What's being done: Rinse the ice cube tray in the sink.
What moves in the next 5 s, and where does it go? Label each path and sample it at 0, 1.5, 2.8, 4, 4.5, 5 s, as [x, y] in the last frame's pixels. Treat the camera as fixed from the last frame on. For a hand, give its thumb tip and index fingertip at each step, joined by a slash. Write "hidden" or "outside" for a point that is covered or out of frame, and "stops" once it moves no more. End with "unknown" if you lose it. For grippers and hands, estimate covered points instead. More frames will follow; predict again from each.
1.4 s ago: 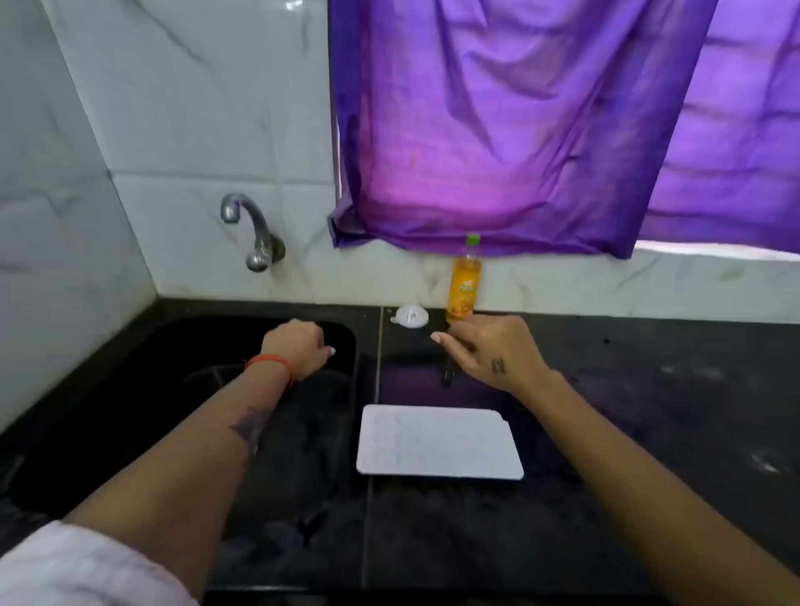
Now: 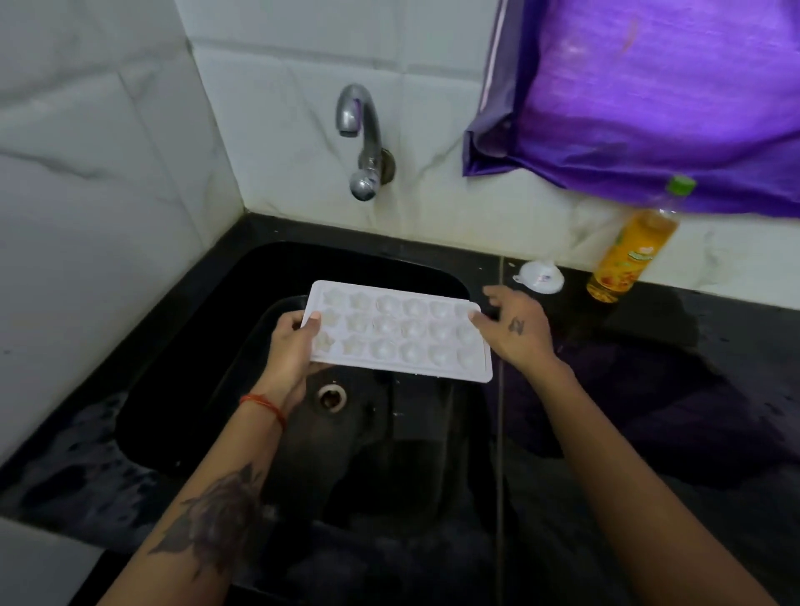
white ice cube tray: [398, 331] [350, 299] [357, 269] [344, 263] [284, 256] [368, 294]
left hand: [313, 311]/[317, 314] [295, 274]/[301, 260] [306, 250]/[315, 233] [291, 246]/[296, 232] [205, 255]/[241, 271] [304, 286]/[317, 279]
right hand: [470, 310]/[483, 290] [421, 311]/[406, 324] [412, 298]/[429, 281] [403, 292]/[408, 294] [342, 258]/[361, 234] [451, 315]/[452, 302]

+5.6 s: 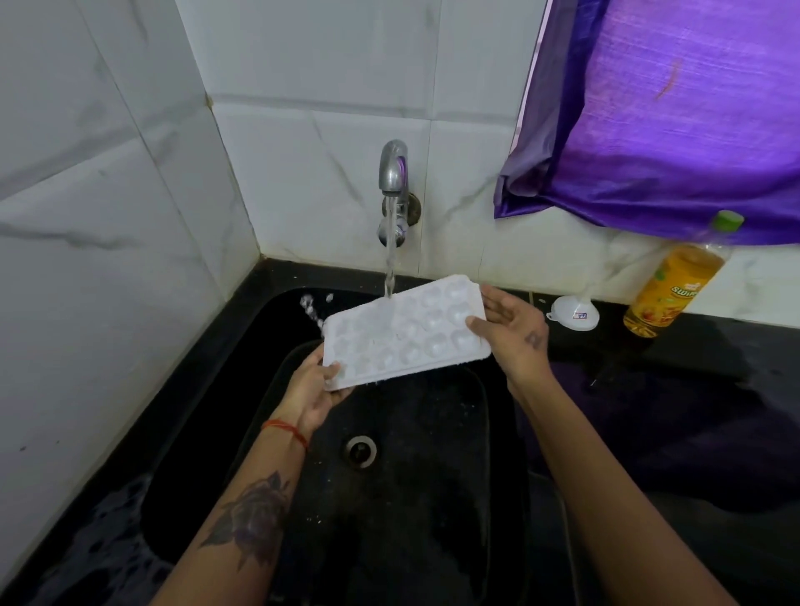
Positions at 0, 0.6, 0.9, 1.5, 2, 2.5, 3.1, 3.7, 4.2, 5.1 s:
white ice cube tray: [405, 332] [433, 344] [372, 334] [375, 330] [376, 337] [377, 352] [393, 353] [401, 362] [387, 352] [402, 419]
left hand: [338, 367]/[337, 341] [362, 327]/[369, 308] [301, 312]/[306, 294] [305, 355]/[310, 351] [301, 333]/[306, 325] [302, 348]/[308, 340] [315, 367]/[323, 360] [351, 426]/[345, 391] [321, 390]/[289, 341] [340, 455]/[316, 398]
right hand: [468, 321]/[478, 287] [507, 371]/[509, 352] [445, 367]/[434, 344] [438, 308]/[439, 284] [424, 292]/[434, 295] [380, 217]/[382, 230] [456, 365]/[457, 357] [462, 353]/[456, 348] [499, 359]/[478, 356] [496, 435]/[501, 438]

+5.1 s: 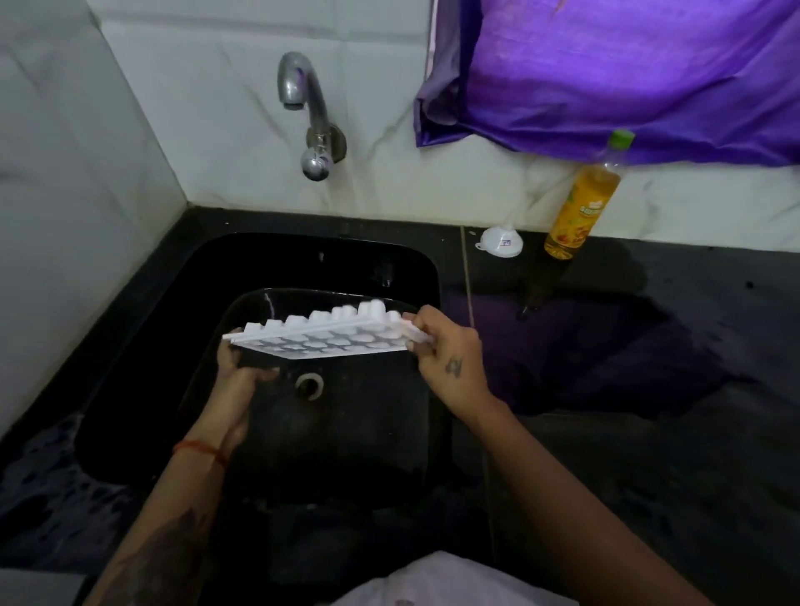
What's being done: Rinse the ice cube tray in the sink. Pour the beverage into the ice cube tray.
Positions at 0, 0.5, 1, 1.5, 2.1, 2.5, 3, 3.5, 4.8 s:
white ice cube tray: [328, 334] [558, 380] [595, 409] stops
orange beverage bottle: [585, 202] [585, 202] [585, 202] [585, 202] [613, 220] [666, 296] [686, 301] [676, 303] [682, 301]
green bottle cap: [620, 139] [620, 139] [620, 139] [620, 139] [664, 153] [726, 228] [758, 233] [742, 228] [745, 234]
left hand: [275, 377]/[248, 328] [475, 376]/[459, 347] [510, 379]/[484, 352] [568, 342]/[545, 300] [565, 344]/[542, 302] [567, 339]/[545, 301] [742, 301]/[668, 216] [736, 288]/[692, 248] [738, 293]/[695, 245]
right hand: [412, 337]/[414, 338] [632, 393]/[631, 390] [668, 416]/[668, 413] [598, 243]/[619, 218] [596, 220]/[629, 209] [646, 295]/[685, 277] [752, 230]/[759, 209] [714, 230]/[715, 230] [710, 232]/[716, 235]

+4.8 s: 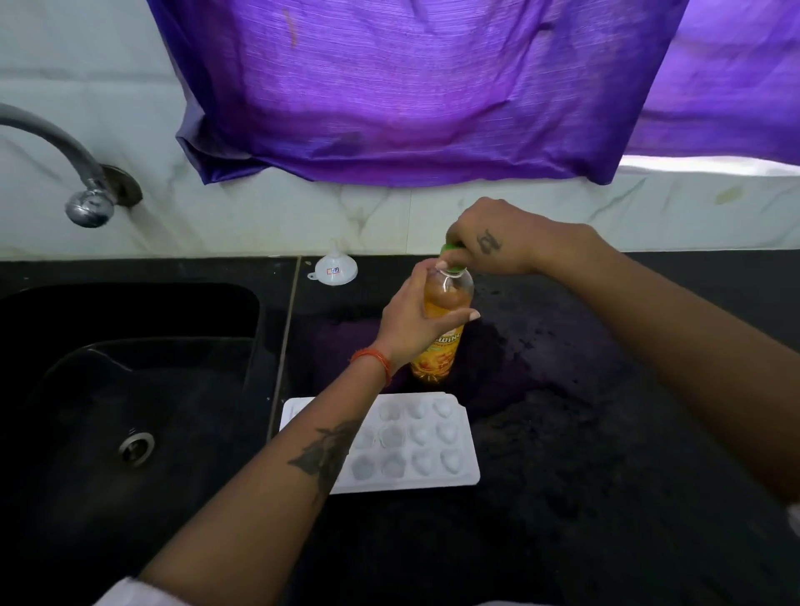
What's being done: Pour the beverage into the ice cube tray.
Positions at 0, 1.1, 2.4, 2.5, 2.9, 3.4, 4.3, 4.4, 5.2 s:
orange beverage bottle: [442, 321] [443, 321] [440, 322] [441, 320] [441, 316] [443, 317] [423, 298] [401, 306] [377, 335]
green bottle cap: [451, 255] [454, 248] [483, 382] stops
small white funnel: [335, 269] [335, 269] [335, 269] [335, 269] [335, 269] [341, 256] [282, 367] [292, 366] [296, 371]
left hand: [478, 309]/[446, 264] [477, 312]/[445, 263] [404, 344]/[407, 303] [379, 315]/[378, 285] [331, 269]/[349, 236] [322, 249]/[324, 237] [301, 401]/[299, 359] [306, 405]/[295, 349] [307, 395]/[283, 352]
right hand: [434, 253]/[456, 254] [436, 266]/[436, 238] [455, 364]/[471, 309] [441, 348]/[473, 281] [407, 338]/[451, 278] [411, 339]/[444, 290] [392, 334]/[427, 275] [372, 349]/[403, 286] [347, 380]/[380, 311]

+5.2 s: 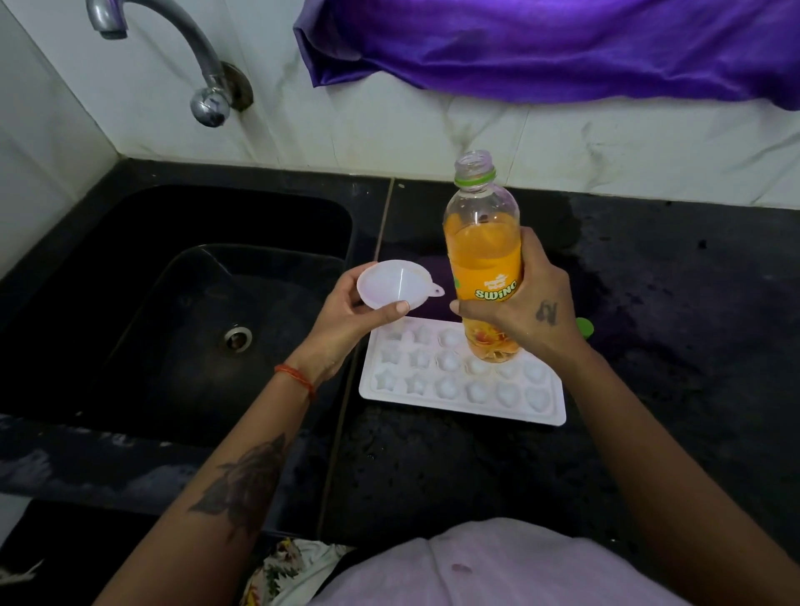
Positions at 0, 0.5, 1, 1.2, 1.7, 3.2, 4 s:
orange beverage bottle: [484, 260] [495, 269] [508, 295] [506, 294] [507, 294] [537, 296] [538, 302]
small white funnel: [395, 286] [397, 304] [394, 304] [395, 306] [394, 305] [426, 297] [429, 305]
left hand: [407, 309]/[384, 266] [407, 337]/[382, 276] [400, 340]/[378, 283] [399, 338]/[383, 285] [397, 338]/[383, 283] [422, 320]/[413, 273] [424, 330]/[418, 280]
right hand: [449, 300]/[491, 235] [486, 315]/[507, 243] [514, 322]/[506, 254] [512, 319]/[502, 253] [513, 315]/[497, 251] [538, 322]/[533, 253] [538, 330]/[531, 260]

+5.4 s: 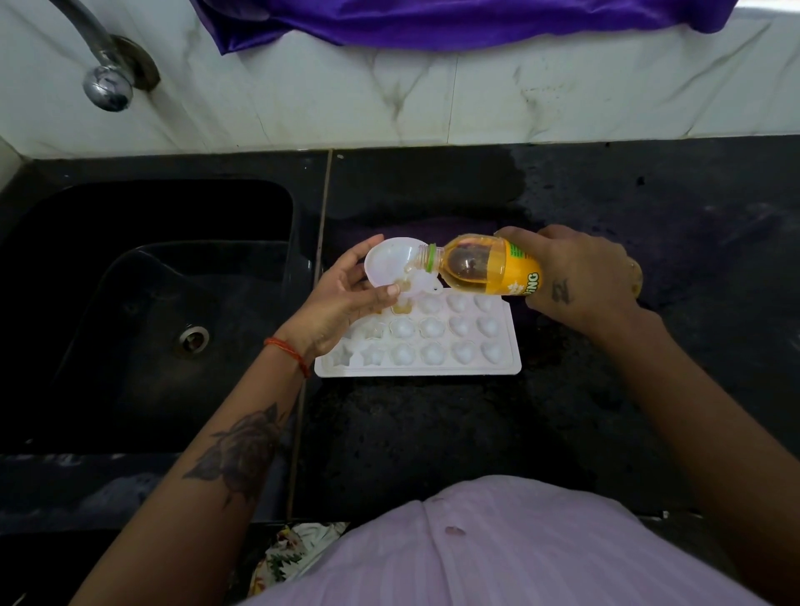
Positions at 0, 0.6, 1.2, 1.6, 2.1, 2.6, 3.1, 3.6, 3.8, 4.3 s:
orange beverage bottle: [521, 267] [522, 266] [553, 274] [552, 273] [568, 278] [601, 287] [598, 284] [604, 285] [615, 286] [624, 289]
small white funnel: [401, 266] [409, 259] [429, 268] [430, 270] [451, 261] [471, 269] [470, 266] [488, 257] [494, 262] [496, 268]
left hand: [400, 295]/[390, 243] [404, 288]/[394, 237] [425, 297]/[415, 244] [426, 298]/[417, 245] [446, 288]/[436, 237] [467, 295]/[457, 243] [465, 292]/[456, 240] [482, 286]/[475, 234] [489, 288]/[479, 237] [493, 291]/[483, 241]
right hand: [516, 289]/[502, 224] [518, 300]/[514, 227] [552, 296]/[536, 228] [548, 296]/[537, 227] [564, 315]/[564, 236] [592, 308]/[586, 238] [584, 306]/[585, 235] [594, 320]/[600, 241] [601, 312]/[608, 242] [613, 310]/[615, 240]

